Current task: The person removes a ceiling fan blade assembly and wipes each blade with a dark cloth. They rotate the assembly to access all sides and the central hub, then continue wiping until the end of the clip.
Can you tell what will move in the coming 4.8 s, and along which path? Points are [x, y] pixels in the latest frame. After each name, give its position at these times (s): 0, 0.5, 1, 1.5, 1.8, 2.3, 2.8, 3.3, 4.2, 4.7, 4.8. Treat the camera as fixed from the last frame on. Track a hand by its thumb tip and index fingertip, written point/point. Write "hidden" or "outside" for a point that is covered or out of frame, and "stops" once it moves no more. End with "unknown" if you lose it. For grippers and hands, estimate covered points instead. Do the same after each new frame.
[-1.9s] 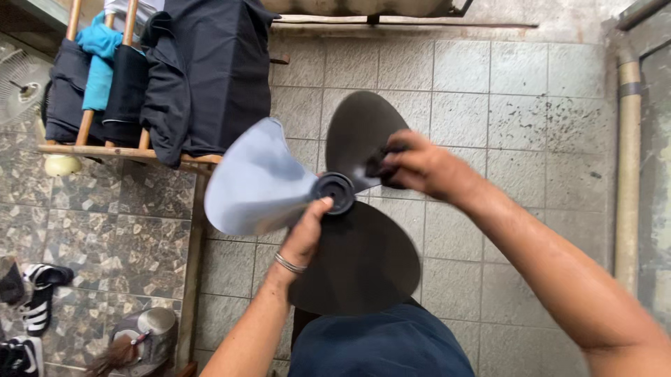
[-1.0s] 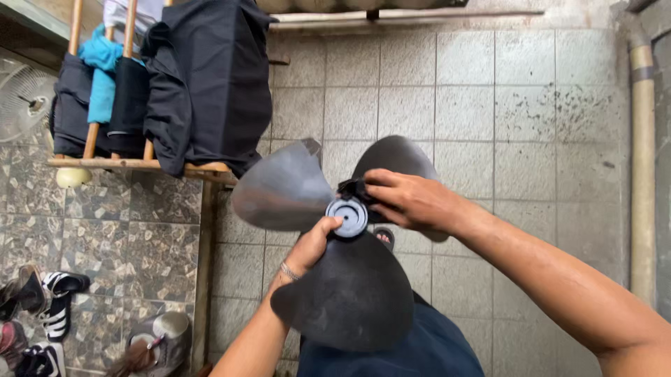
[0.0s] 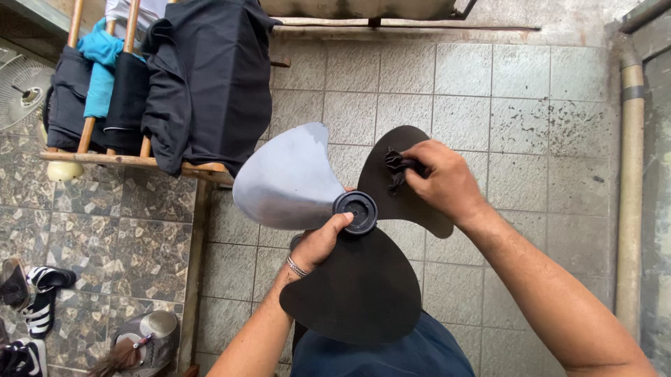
black three-blade fan propeller: [354, 213] [352, 212] [353, 218] [351, 215] [349, 216] [349, 215] [346, 215] [351, 211] [342, 202] stops
small dark wiping cloth: [397, 168] [380, 171] [397, 143] [375, 165] [370, 189] [417, 144] [379, 192] [415, 140] [415, 167] [368, 179] [375, 189]
left hand: [347, 216]/[354, 196] [344, 215]/[350, 195] [343, 220]/[352, 204] [342, 219]/[352, 202] [338, 221]/[346, 203] [341, 219]/[349, 198] [337, 218]/[345, 198] [342, 216]/[349, 196] [334, 204]/[344, 187] stops
right hand: [411, 164]/[408, 149] [396, 182]/[388, 167] [397, 164]/[392, 154] [391, 171]/[385, 162] [388, 190]/[380, 181] [411, 171]/[407, 162] [391, 209]/[384, 200] [420, 155]/[417, 145] [416, 178]/[408, 172] [383, 191]/[375, 181] [390, 197]/[382, 187]

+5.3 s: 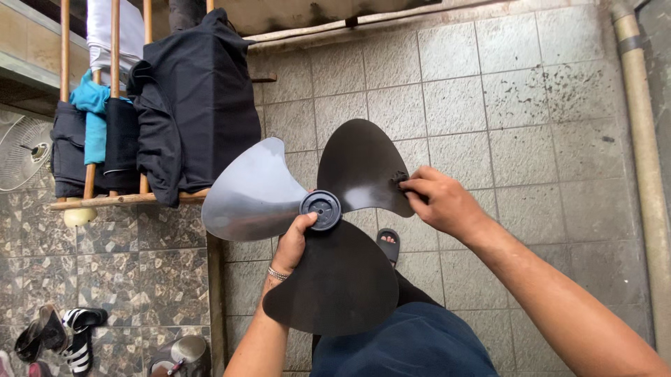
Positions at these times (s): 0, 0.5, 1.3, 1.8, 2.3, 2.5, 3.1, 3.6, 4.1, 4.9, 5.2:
black three-blade fan propeller: [321, 210] [340, 215] [337, 221] [295, 211] [318, 211] [331, 213] [337, 214] [342, 156] [332, 171] [364, 191] [364, 196]
small dark wiping cloth: [401, 180] [390, 166] [369, 154] [417, 216] [384, 168] [356, 190] [446, 129] [455, 162] [425, 213] [360, 166] [353, 165]
left hand: [311, 214]/[320, 196] [330, 219]/[339, 200] [327, 226]/[335, 206] [286, 214]/[298, 212] [315, 219]/[307, 195] [327, 219]/[322, 195] [332, 221]/[336, 200] [306, 197]/[320, 174] [327, 176]/[350, 175] [356, 199]/[368, 194] [356, 205]/[371, 205]
right hand: [403, 193]/[397, 184] [399, 173]/[391, 164] [381, 170]/[367, 161] [430, 214]/[422, 208] [392, 182]/[384, 171] [381, 201]/[366, 191] [451, 133]/[451, 123] [445, 148]/[437, 141] [437, 214]/[440, 205] [385, 178]/[369, 171] [378, 177]/[363, 168]

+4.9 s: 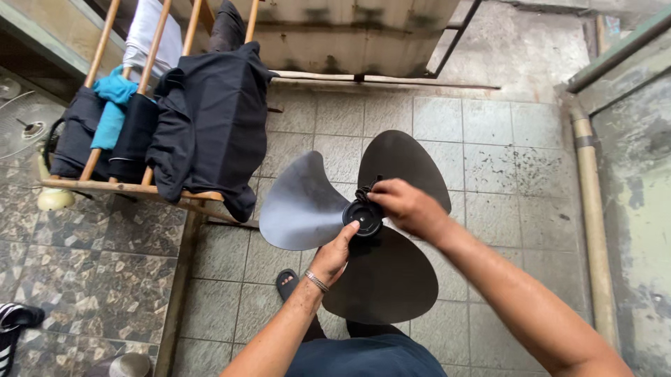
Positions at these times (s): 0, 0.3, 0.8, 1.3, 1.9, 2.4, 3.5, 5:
black three-blade fan propeller: [363, 218] [360, 224] [362, 233] [357, 232] [352, 231] [355, 225] [358, 215] [328, 197]
small dark wiping cloth: [367, 193] [363, 189] [401, 151] [391, 165] [415, 152] [406, 178] [400, 200] [450, 174]
left hand: [355, 223]/[365, 222] [354, 229]/[365, 233] [355, 239]/[364, 241] [350, 238]/[361, 241] [344, 237]/[355, 240] [348, 232]/[357, 233] [349, 222]/[360, 225] [323, 205]/[333, 201]
right hand: [387, 206]/[375, 198] [382, 204]/[371, 194] [408, 165]/[404, 158] [403, 177]/[394, 169] [419, 168]/[417, 158] [409, 190]/[403, 182] [407, 219]/[399, 206] [446, 187]/[452, 176]

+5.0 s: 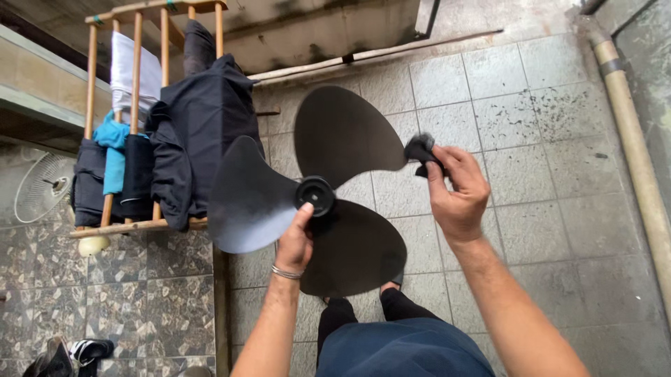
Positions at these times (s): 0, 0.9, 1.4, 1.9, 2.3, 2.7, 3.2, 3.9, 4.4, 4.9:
black three-blade fan propeller: [313, 197] [336, 218] [338, 232] [340, 242] [338, 234] [330, 234] [335, 215] [351, 213] [347, 223] [353, 231]
small dark wiping cloth: [421, 152] [367, 173] [363, 182] [332, 180] [332, 204] [389, 151] [413, 178] [364, 180] [356, 205] [368, 155]
left hand: [309, 206]/[320, 199] [329, 228]/[341, 222] [333, 243]/[343, 238] [333, 250]/[339, 246] [334, 245]/[330, 232] [326, 246]/[327, 240] [328, 223]/[333, 220] [344, 222]/[355, 216] [340, 233]/[350, 228] [347, 243]/[360, 240]
right hand: [421, 166]/[424, 153] [380, 187]/[368, 181] [368, 193]/[363, 192] [362, 189]/[341, 183] [359, 210]/[337, 195] [398, 156]/[394, 147] [417, 182]/[414, 175] [384, 187]/[365, 182] [373, 216]/[359, 208] [377, 171]/[365, 164]

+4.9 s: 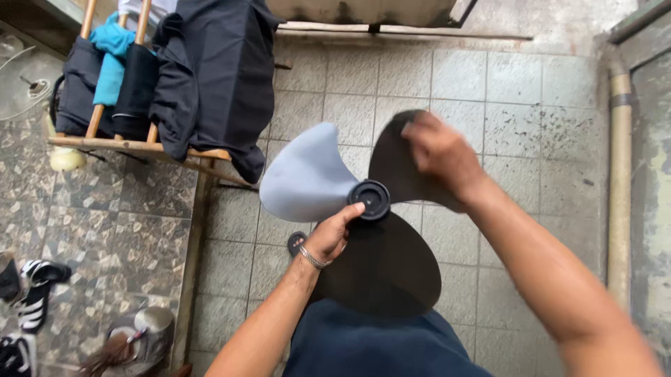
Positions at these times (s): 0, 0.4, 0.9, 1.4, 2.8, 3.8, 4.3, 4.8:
black three-blade fan propeller: [368, 200] [361, 200] [359, 200] [364, 204] [358, 189] [303, 238] [275, 317] [314, 353]
small dark wiping cloth: [411, 121] [413, 122] [368, 161] [404, 117] [414, 172] [330, 240] [343, 343] outside
left hand: [360, 210]/[372, 211] [353, 210]/[365, 208] [351, 208]/[363, 207] [355, 210]/[367, 212] [348, 196]/[359, 193] [287, 248]/[306, 237] [269, 326]/[289, 306] [354, 366]/[299, 313]
right hand: [415, 141]/[406, 130] [422, 135]/[411, 120] [379, 180]/[371, 170] [404, 128]/[400, 118] [411, 189]/[409, 183] [341, 265]/[322, 254] [343, 350]/[341, 335] outside

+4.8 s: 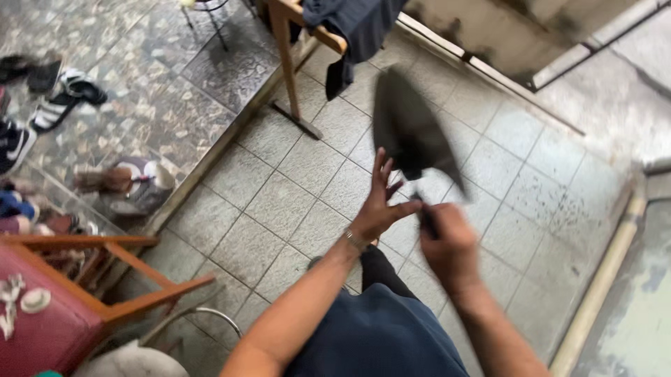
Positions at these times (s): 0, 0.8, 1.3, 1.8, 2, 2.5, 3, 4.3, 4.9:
black three-blade fan propeller: [411, 159] [425, 149] [424, 133] [430, 128] [430, 118] [437, 109] [439, 100] [421, 99] [418, 110]
small dark wiping cloth: [427, 218] [446, 161] [500, 99] [491, 77] [472, 84] [489, 63] [479, 60] [474, 71] [473, 81]
left hand: [413, 206]/[379, 158] [418, 155]/[425, 151] [419, 135]/[419, 147] [426, 126]/[429, 124] [429, 118]/[430, 120] [434, 111]/[440, 104] [439, 101]/[444, 98] [421, 98]/[420, 100] [416, 109]/[416, 117]
right hand: [422, 217]/[427, 211] [454, 174]/[448, 156] [497, 115]/[501, 99] [488, 106]/[484, 84] [476, 111]/[475, 86] [486, 89]/[485, 68] [482, 81]/[483, 62] [470, 100]/[474, 85] [468, 112]/[469, 93]

